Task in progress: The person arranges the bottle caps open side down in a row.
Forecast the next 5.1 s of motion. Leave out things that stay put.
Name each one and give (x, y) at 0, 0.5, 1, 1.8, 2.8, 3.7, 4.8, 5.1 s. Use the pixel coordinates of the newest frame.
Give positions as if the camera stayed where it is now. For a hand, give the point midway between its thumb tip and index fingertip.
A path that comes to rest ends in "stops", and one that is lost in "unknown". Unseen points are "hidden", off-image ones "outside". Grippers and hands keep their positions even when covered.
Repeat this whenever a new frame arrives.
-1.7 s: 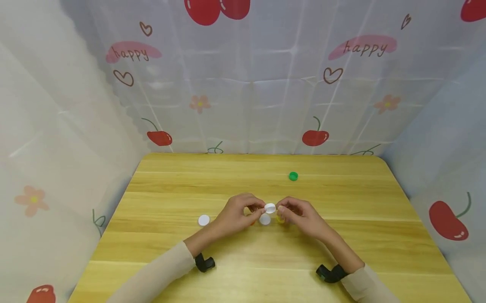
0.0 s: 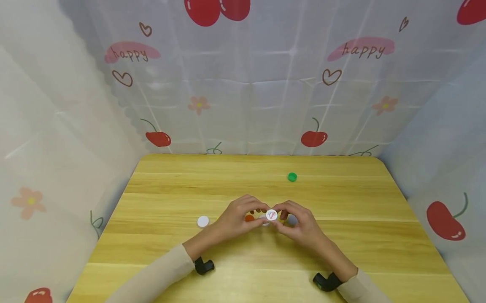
white bottle cap with red marking: (271, 215) (288, 219) (310, 218) (310, 219) (310, 219) (310, 219) hidden hidden
green bottle cap: (292, 177) (292, 177) (292, 177) (292, 177) (292, 177) (295, 180) (282, 213) (281, 213)
left hand: (271, 217) (289, 220) (309, 217) (309, 221) (293, 176) (295, 181) (281, 215) (280, 215)
right hand: (275, 218) (291, 223) (312, 220) (312, 221) (300, 179) (297, 182) (286, 216) (285, 216)

